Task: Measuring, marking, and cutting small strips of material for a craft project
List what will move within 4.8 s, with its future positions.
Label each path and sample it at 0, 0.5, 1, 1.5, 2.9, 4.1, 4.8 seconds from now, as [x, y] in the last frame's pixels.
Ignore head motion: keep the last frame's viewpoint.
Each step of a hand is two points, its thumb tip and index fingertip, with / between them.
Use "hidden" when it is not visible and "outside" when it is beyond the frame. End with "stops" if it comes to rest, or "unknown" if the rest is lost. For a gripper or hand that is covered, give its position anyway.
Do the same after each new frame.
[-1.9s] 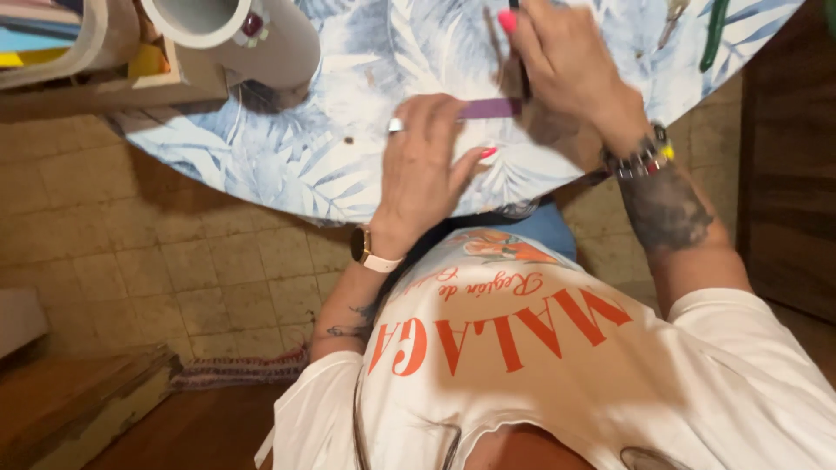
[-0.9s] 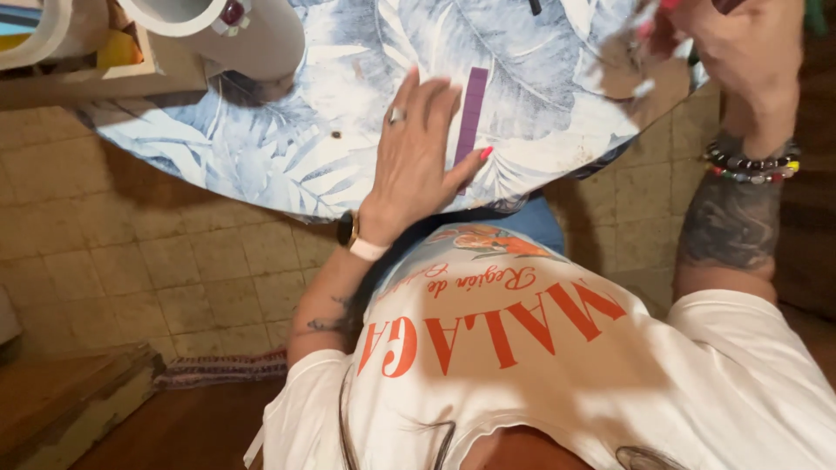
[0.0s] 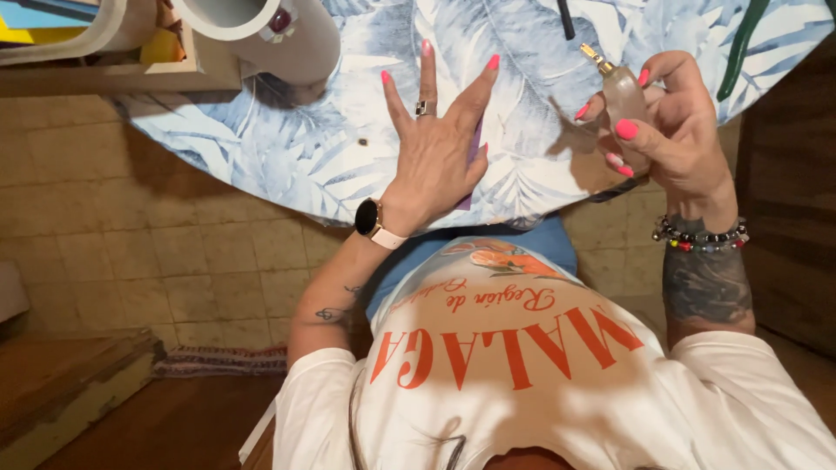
clear-handled glass cutter: [624, 107] [582, 92] [544, 90] [518, 83] [516, 89] [509, 89] [506, 85]
left hand: [476, 148]/[492, 66] [501, 173]/[514, 96] [486, 158]/[461, 80] [480, 161]/[461, 81] [482, 169]/[461, 86] [472, 177]/[459, 87] [477, 176]/[458, 84]
right hand: [622, 124]/[644, 88] [591, 114]/[605, 61] [548, 111]/[544, 92] [522, 109]/[530, 84] [517, 118]/[540, 99] stops

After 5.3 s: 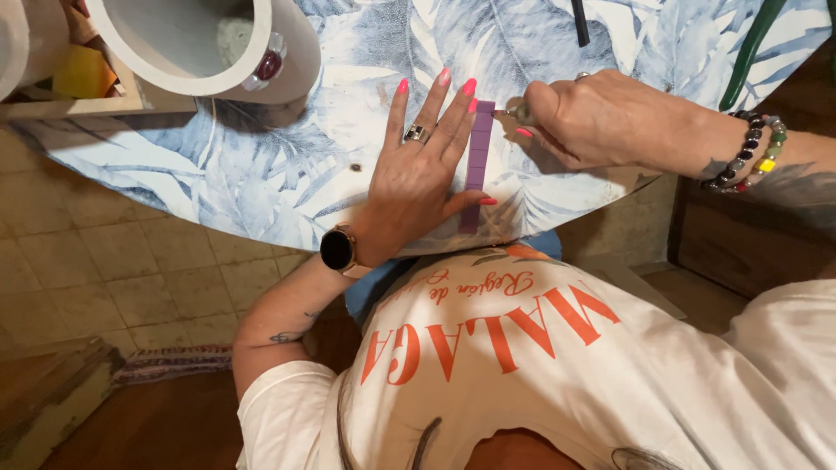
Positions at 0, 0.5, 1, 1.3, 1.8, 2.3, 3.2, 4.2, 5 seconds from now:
clear-handled glass cutter: [530, 112] [523, 111] [519, 110] [514, 110] [529, 113] [535, 134] [531, 138] [512, 137] [530, 155]
left hand: [490, 199]/[473, 104] [488, 197]/[469, 103] [498, 201]/[469, 100] [499, 202]/[473, 99] [495, 213]/[474, 115] [491, 227]/[468, 130] [496, 228]/[468, 131] [497, 229]/[465, 125] [498, 239]/[466, 150]
right hand: [521, 136]/[557, 111] [520, 135]/[557, 108] [527, 134]/[553, 106] [513, 132]/[545, 107] [521, 132]/[552, 109] [537, 150]/[559, 133] [526, 156]/[554, 136] [505, 158]/[540, 138] [525, 174]/[558, 155]

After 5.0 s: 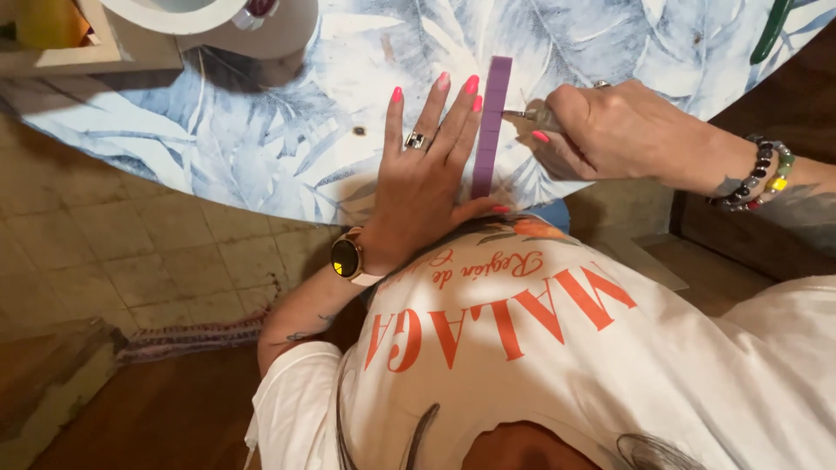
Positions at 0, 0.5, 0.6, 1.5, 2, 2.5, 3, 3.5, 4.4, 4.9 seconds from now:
clear-handled glass cutter: [545, 117] [543, 121] [543, 122] [528, 122] [525, 119] [540, 144] [538, 144] [532, 144] [537, 154] [539, 166]
left hand: [510, 209]/[477, 112] [512, 209]/[479, 112] [512, 210]/[479, 112] [503, 209]/[477, 112] [514, 219]/[476, 118] [503, 229]/[478, 134] [506, 225]/[475, 130] [505, 221]/[476, 132] [499, 238]/[476, 140] [494, 237]/[473, 142]
right hand: [539, 139]/[575, 117] [539, 139]/[574, 121] [540, 139]/[574, 122] [522, 141]/[558, 121] [527, 133]/[547, 113] [539, 159]/[567, 143] [539, 159]/[560, 140] [534, 161]/[561, 145] [539, 165]/[557, 151] [539, 179]/[560, 161]

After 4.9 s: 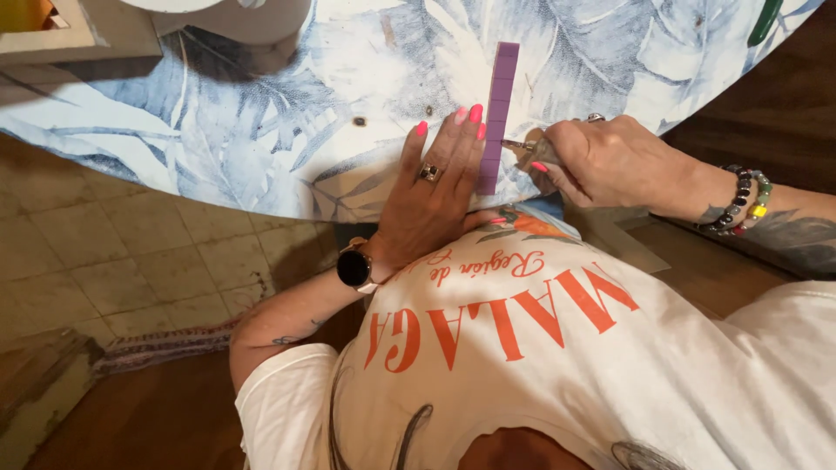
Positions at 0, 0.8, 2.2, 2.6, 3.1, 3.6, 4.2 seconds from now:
clear-handled glass cutter: [546, 151] [544, 152] [539, 167] [537, 167] [534, 167] [519, 163] [538, 185]
left hand: [509, 227]/[484, 128] [510, 222]/[481, 125] [507, 222]/[481, 150] [506, 215]/[483, 146] [505, 213]/[485, 147] [500, 221]/[481, 147] [500, 236]/[479, 170]
right hand: [546, 164]/[567, 145] [548, 163]/[559, 143] [545, 184]/[555, 159] [540, 184]/[547, 158] [536, 186]/[553, 164] [523, 184]/[540, 158] [546, 194]/[561, 182]

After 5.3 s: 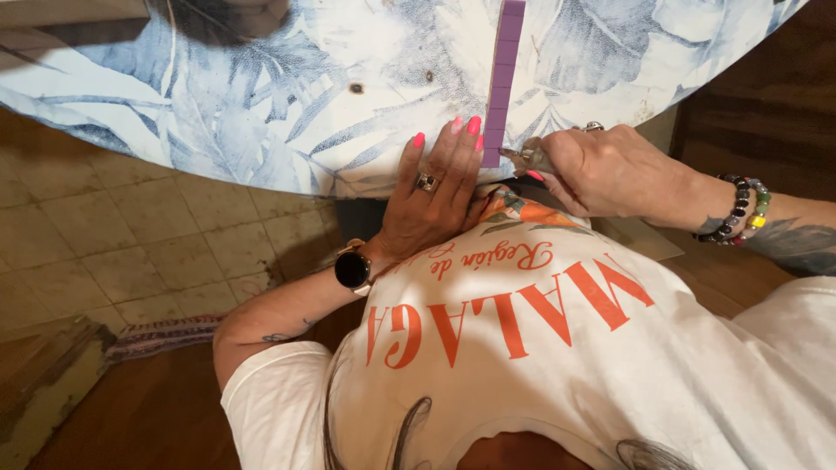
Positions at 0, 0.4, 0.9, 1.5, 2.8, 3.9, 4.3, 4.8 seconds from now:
purple glass strip: [502, 84] [502, 84] [502, 84] [502, 84] [502, 84] [505, 81] [501, 79] [528, 61]
clear-handled glass cutter: [539, 159] [538, 159] [528, 154] [616, 151] [572, 129] outside outside outside
left hand: [494, 196]/[485, 136] [491, 198]/[487, 137] [483, 198]/[483, 142] [505, 197]/[469, 126] [407, 136]/[398, 91] [503, 121]/[478, 114] [497, 113]/[480, 90] [516, 118]/[506, 41]
right hand: [547, 179]/[554, 149] [542, 180]/[557, 156] [532, 178]/[552, 156] [593, 176]/[590, 140] [600, 144]/[624, 120] outside outside unknown

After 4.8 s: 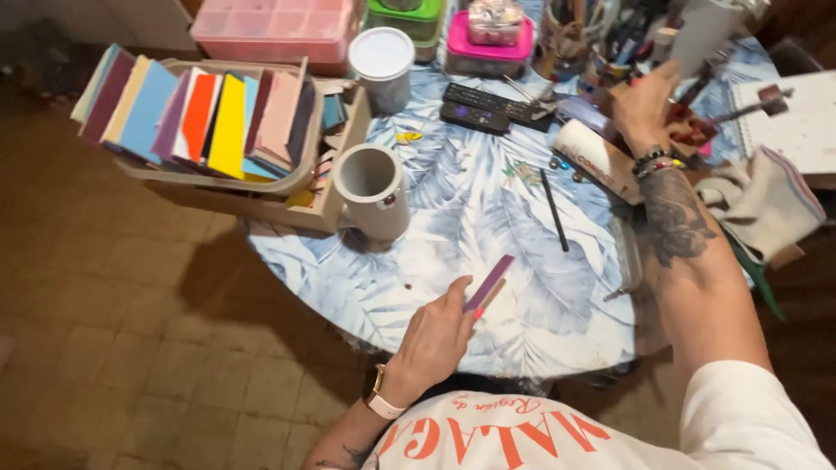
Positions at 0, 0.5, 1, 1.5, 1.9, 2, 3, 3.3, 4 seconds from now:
purple glass strip: [483, 291] [477, 284] [441, 263] [434, 266] [437, 251] [439, 251] [458, 271] [460, 273] [469, 278]
black-handled glass pliers: [692, 89] [688, 22] [551, 250] [525, 242] [517, 246] [516, 247] [520, 281] [522, 283] [536, 285]
left hand: [471, 313]/[469, 276] [469, 307]/[470, 274] [444, 293]/[439, 270] [434, 291]/[426, 268] [429, 282]/[422, 258] [431, 282]/[423, 259] [443, 298]/[440, 274] [445, 299]/[443, 275] [443, 309]/[441, 285]
right hand: [628, 91]/[669, 64] [663, 30]/[672, 7] [547, 263]/[540, 236] [521, 271]/[532, 268] [512, 275]/[513, 283] [513, 276]/[514, 284] [520, 306]/[526, 310] [523, 307]/[530, 311] [535, 310]/[542, 313]

